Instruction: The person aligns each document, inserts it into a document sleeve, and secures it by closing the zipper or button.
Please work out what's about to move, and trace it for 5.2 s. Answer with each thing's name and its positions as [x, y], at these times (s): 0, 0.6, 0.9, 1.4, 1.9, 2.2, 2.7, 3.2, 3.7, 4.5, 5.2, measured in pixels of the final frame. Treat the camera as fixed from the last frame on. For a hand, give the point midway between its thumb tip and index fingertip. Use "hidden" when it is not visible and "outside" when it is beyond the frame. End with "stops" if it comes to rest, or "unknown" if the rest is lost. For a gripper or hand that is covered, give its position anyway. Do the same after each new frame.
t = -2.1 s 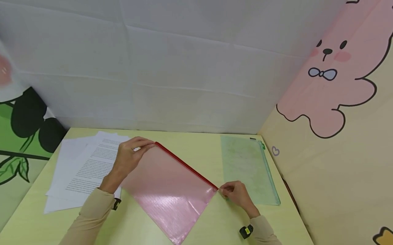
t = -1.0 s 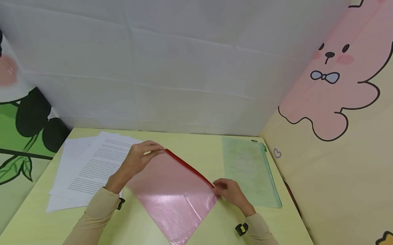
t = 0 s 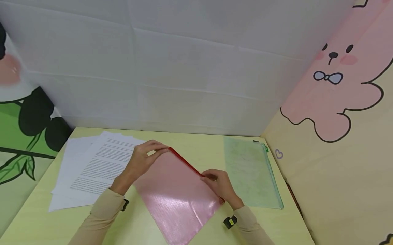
pink zipper document sleeve: [177, 194] [183, 190] [186, 187] [187, 183] [187, 182] [187, 184] [184, 184] [181, 185] stops
left hand: [162, 151] [156, 149] [152, 155] [150, 175] [154, 184] [156, 184] [152, 182] [149, 183] [148, 183] [142, 175] [128, 169]
right hand: [196, 177] [201, 179] [205, 179] [206, 179] [206, 180] [206, 180] [204, 179] [200, 181] [200, 184] [191, 178] [180, 175]

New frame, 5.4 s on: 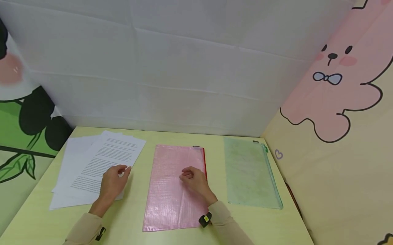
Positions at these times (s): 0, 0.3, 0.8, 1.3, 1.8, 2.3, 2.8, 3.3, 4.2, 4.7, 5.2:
left hand: [124, 168] [117, 167] [107, 166] [95, 166] [86, 167] [76, 169] [69, 171] [66, 173] [65, 176] [64, 177] [61, 176]
right hand: [176, 174] [170, 174] [162, 175] [152, 177] [144, 176] [136, 175] [129, 175] [124, 175] [122, 176] [120, 179] [121, 179]

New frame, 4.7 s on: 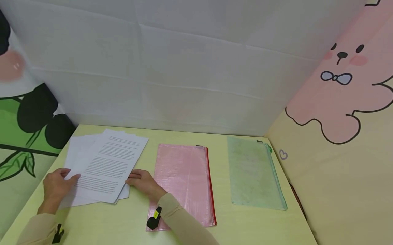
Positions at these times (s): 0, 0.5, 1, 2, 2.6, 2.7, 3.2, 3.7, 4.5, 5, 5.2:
thin bundle of printed white sheets: [109, 165] [110, 165] [111, 170] [114, 172] [120, 165] [122, 163] [126, 162] [130, 162] [150, 157] [161, 160] [167, 166]
left hand: [68, 172] [65, 172] [63, 180] [72, 184] [81, 183] [82, 182] [91, 178] [97, 171] [114, 166] [125, 172] [131, 176]
right hand: [123, 176] [123, 176] [127, 182] [135, 177] [142, 174] [145, 173] [153, 169] [160, 168] [177, 166] [187, 165] [192, 167]

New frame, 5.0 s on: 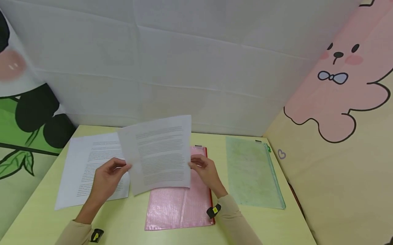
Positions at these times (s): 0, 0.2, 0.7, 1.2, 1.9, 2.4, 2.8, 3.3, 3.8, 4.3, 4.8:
thin bundle of printed white sheets: [158, 156] [164, 161] [172, 167] [174, 166] [179, 163] [188, 167] [194, 168] [202, 168] [214, 166] [225, 167] [235, 170]
left hand: [124, 166] [129, 170] [137, 176] [139, 175] [146, 167] [155, 167] [162, 168] [168, 167] [175, 168] [179, 170] [184, 172]
right hand: [184, 162] [188, 163] [194, 168] [196, 169] [202, 163] [208, 164] [213, 166] [220, 168] [232, 169] [242, 171] [250, 175]

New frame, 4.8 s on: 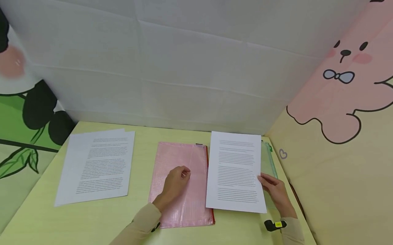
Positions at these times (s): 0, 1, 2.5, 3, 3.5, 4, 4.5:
thin bundle of printed white sheets: [236, 170] [246, 178] [245, 178] [243, 176] [240, 177] [237, 179] [234, 181]
left hand: [184, 173] [197, 179] [200, 182] stops
right hand: [252, 175] [262, 182] [261, 182] [259, 180] [257, 181] [254, 181] [252, 183]

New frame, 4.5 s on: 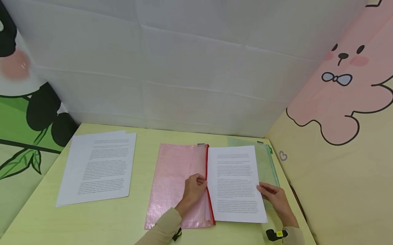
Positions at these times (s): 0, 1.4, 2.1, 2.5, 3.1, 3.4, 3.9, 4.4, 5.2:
thin bundle of printed white sheets: [234, 182] [226, 182] [230, 183] [227, 183] [220, 183] [216, 183] [209, 183] [202, 184] [193, 183]
right hand: [252, 185] [245, 183] [248, 184] [245, 184] [238, 184] [234, 185] [226, 185] [220, 184] [212, 182]

